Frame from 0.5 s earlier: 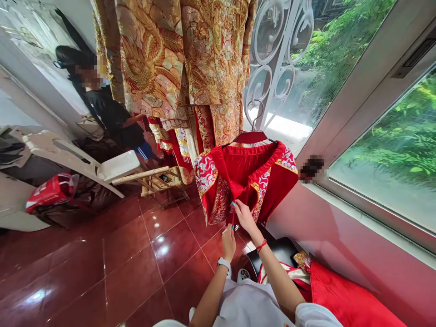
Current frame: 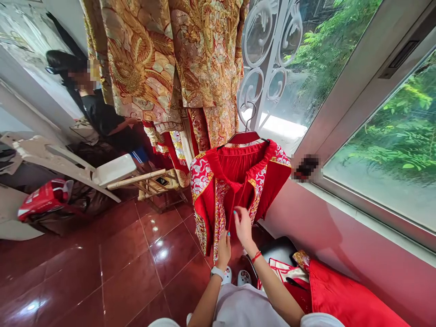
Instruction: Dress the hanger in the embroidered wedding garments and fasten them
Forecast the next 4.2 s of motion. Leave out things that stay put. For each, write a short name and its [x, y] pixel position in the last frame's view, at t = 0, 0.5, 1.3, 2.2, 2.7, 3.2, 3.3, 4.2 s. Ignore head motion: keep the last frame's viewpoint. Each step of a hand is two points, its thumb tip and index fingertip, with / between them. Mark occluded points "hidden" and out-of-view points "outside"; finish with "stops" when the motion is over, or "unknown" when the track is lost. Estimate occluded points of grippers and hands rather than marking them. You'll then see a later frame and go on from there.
red embroidered pleated skirt: [236, 189] [237, 189] [239, 188] [242, 191] [244, 196] [246, 193] stops
right hand: [236, 212]/[234, 209] [240, 196]/[235, 202] [246, 223]/[241, 230] [237, 186]/[236, 192] [235, 166]/[242, 168] [235, 156]/[242, 157] [236, 163]/[245, 164] [242, 159]/[243, 168]

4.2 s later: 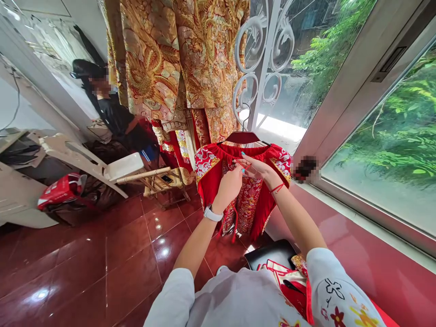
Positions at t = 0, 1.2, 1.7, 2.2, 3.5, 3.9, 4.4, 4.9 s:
red embroidered pleated skirt: [242, 189] [238, 192] [238, 190] [240, 191] [234, 187] [236, 182] stops
left hand: [240, 172]/[244, 172] [240, 166]/[238, 178] [236, 160]/[240, 160] [244, 154]/[249, 161] [138, 153]/[136, 151] [179, 180]/[177, 176] [237, 160]/[235, 157] [234, 160]/[236, 164]
right hand: [239, 157]/[239, 165] [241, 164]/[232, 156] [243, 164]/[240, 167] [244, 164]/[238, 169] [262, 157]/[255, 158] [256, 156]/[250, 156] [254, 157]/[247, 157] [253, 158]/[247, 158]

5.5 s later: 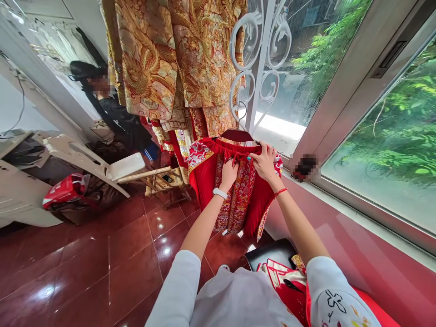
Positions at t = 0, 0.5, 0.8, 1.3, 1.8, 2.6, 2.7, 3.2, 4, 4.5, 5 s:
left hand: [237, 165]/[239, 165] [240, 160]/[234, 162] [239, 166]/[233, 168] [243, 169]/[240, 173] [240, 167]/[235, 171] [224, 144]/[216, 152] [223, 149]/[215, 157] [226, 148]/[225, 154] [233, 156]/[234, 161] [238, 160]/[235, 163] [231, 152]/[231, 159]
right hand: [253, 159]/[246, 157] [252, 159]/[246, 158] [251, 169]/[247, 165] [240, 173]/[240, 177] [241, 172]/[242, 175] [254, 148]/[264, 156] [257, 153]/[264, 162] [263, 145]/[267, 158] [254, 154]/[260, 160] [249, 160]/[251, 166] [249, 155]/[252, 164]

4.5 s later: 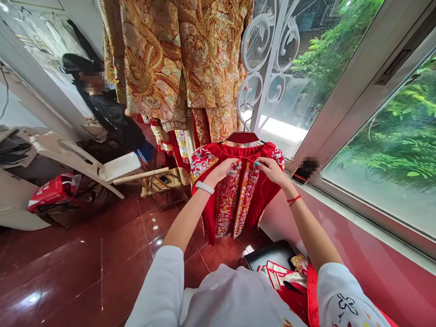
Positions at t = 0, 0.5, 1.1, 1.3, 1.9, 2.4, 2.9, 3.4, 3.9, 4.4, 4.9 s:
left hand: [242, 162]/[240, 166] [235, 154]/[236, 162] [233, 160]/[239, 153] [239, 159]/[245, 152] [245, 156]/[251, 152] [238, 154]/[242, 157] [236, 154]/[235, 158] [228, 163]/[228, 168] [225, 154]/[223, 138] [224, 143]/[228, 138] [227, 167]/[209, 144]
right hand: [255, 163]/[256, 169] [254, 157]/[257, 166] [262, 164]/[260, 166] [259, 151]/[254, 154] [242, 155]/[241, 160] [251, 151]/[246, 156] [260, 148]/[255, 158] [267, 163]/[268, 166] [277, 169]/[283, 151] [285, 164]/[280, 148] [275, 151]/[272, 148]

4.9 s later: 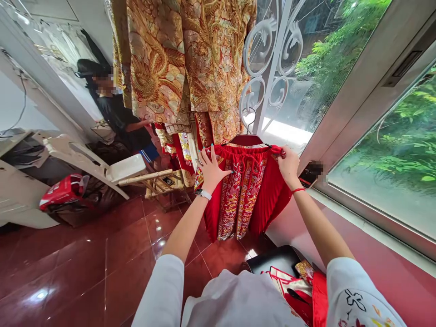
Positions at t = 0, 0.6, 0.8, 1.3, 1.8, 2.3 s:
left hand: [230, 170]/[212, 147] [212, 163]/[217, 147] [215, 162]/[212, 147] [202, 156]/[205, 151] [223, 174]/[220, 168] [215, 173]/[217, 172]
right hand: [279, 155]/[275, 151] [281, 155]/[278, 150] [281, 157]/[275, 148] [281, 158]/[276, 148] [255, 178]/[259, 174] [269, 173]/[271, 168]

